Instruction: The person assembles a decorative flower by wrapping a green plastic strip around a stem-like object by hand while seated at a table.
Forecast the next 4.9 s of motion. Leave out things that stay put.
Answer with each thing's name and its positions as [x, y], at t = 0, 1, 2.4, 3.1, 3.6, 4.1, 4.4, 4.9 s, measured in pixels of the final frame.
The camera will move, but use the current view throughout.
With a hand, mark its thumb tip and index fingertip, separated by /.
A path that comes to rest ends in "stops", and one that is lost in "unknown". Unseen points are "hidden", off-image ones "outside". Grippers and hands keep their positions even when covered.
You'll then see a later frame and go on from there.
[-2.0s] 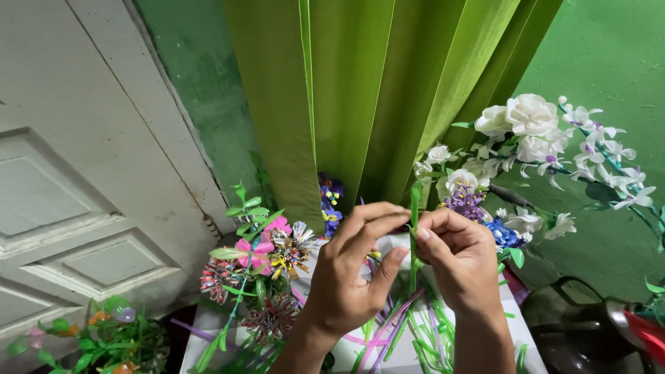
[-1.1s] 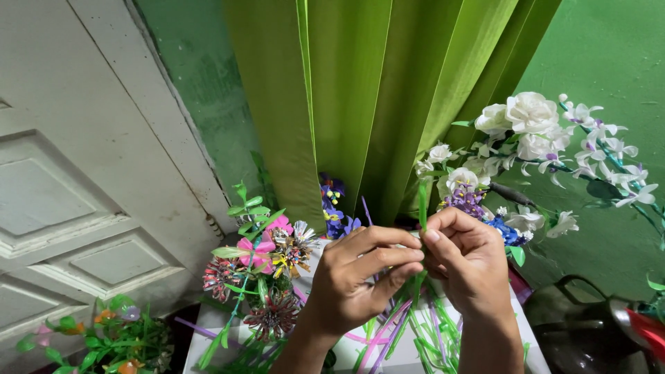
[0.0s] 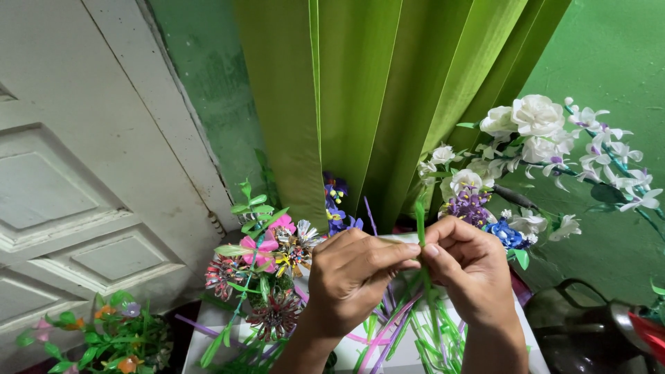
green plastic strip stem with leaves: [422, 247] [396, 248] [406, 244] [418, 255] [413, 247] [409, 254] [410, 249] [410, 236]
left hand: [413, 259]/[416, 249] [397, 243]/[400, 240] [402, 247]/[405, 254] [413, 262]/[416, 264] [408, 255]/[408, 253] [404, 256]/[406, 263] [402, 252]/[406, 259] [403, 238]/[413, 236]
right hand: [426, 245]/[425, 252] [400, 256]/[408, 268] [406, 247]/[420, 256] [432, 255]/[424, 247] [415, 256]/[425, 246] [410, 257]/[420, 260] [411, 247]/[422, 254] [408, 236]/[420, 245]

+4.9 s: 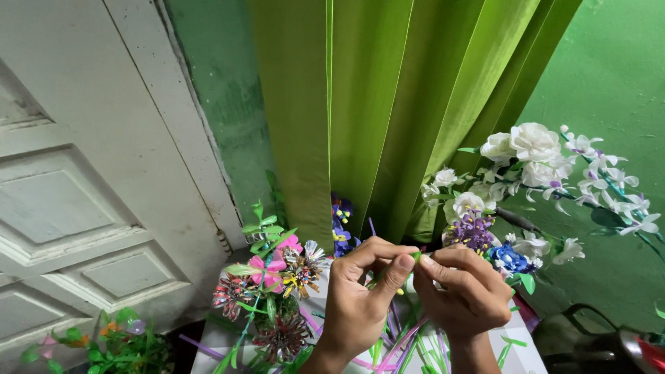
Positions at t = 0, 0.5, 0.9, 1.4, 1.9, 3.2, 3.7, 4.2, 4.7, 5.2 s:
green plastic strip stem with leaves: [416, 257] [413, 257] [412, 248] [426, 255] [423, 258] [394, 249] [401, 251] [422, 245] stops
left hand: [410, 259]/[419, 256] [405, 260]/[415, 258] [403, 260]/[410, 255] [415, 266]/[421, 257] [423, 271]/[424, 263] [389, 261]/[385, 247] [399, 257]/[391, 234] [407, 256]/[404, 252] [395, 257]/[386, 228] [413, 262]/[416, 232]
right hand: [413, 257]/[426, 266] [417, 270]/[426, 257] [418, 273]/[431, 244] [429, 272]/[452, 235] [430, 253]/[438, 260] [390, 290]/[380, 267] [400, 268]/[396, 263] [421, 256]/[415, 255] [417, 249]/[409, 246] [421, 248]/[404, 236]

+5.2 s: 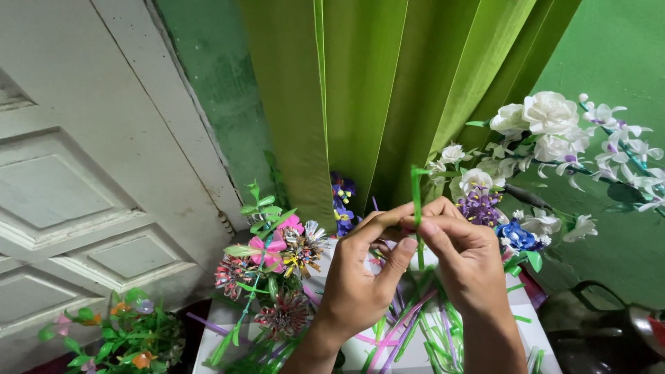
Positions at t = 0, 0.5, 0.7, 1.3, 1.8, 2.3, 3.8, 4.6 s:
green plastic strip stem with leaves: [419, 220] [410, 224] [418, 224] [422, 228] [411, 228] [418, 240] [412, 241] [410, 235]
left hand: [413, 242]/[417, 211] [417, 242]/[423, 228] [420, 247]/[421, 236] [420, 251]/[417, 245] [409, 242]/[408, 238] [414, 254]/[416, 239] [415, 260]/[409, 249] [411, 252]/[406, 240]
right hand: [423, 226]/[405, 215] [419, 232]/[431, 217] [421, 236]/[428, 214] [431, 233]/[433, 226] [427, 250]/[418, 241] [413, 265]/[422, 242] [419, 256]/[415, 249] [421, 257]/[429, 225]

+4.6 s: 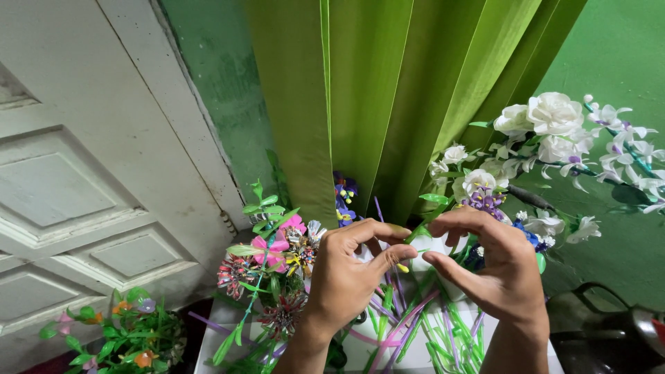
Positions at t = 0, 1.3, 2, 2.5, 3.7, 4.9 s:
green plastic strip stem with leaves: [416, 235] [416, 238] [424, 243] [430, 252] [425, 243] [421, 239]
right hand: [426, 257]/[435, 225] [418, 266]/[420, 244] [412, 267]/[425, 253] [415, 265]/[422, 259] [421, 251]/[419, 244] [444, 253]/[427, 224]

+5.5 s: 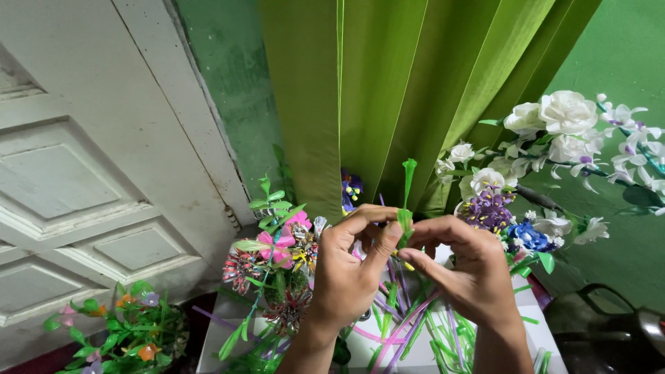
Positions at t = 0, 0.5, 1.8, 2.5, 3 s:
green plastic strip stem with leaves: [404, 220] [402, 220] [416, 226] [424, 230] [406, 220]
left hand: [400, 227]/[406, 219] [398, 226]/[409, 219] [416, 239]/[422, 242] [425, 246]/[426, 241] [402, 231]/[409, 225]
right hand: [400, 261]/[406, 233] [417, 255]/[412, 239] [423, 239]/[423, 236] [433, 252]/[433, 242] [430, 273]/[426, 228]

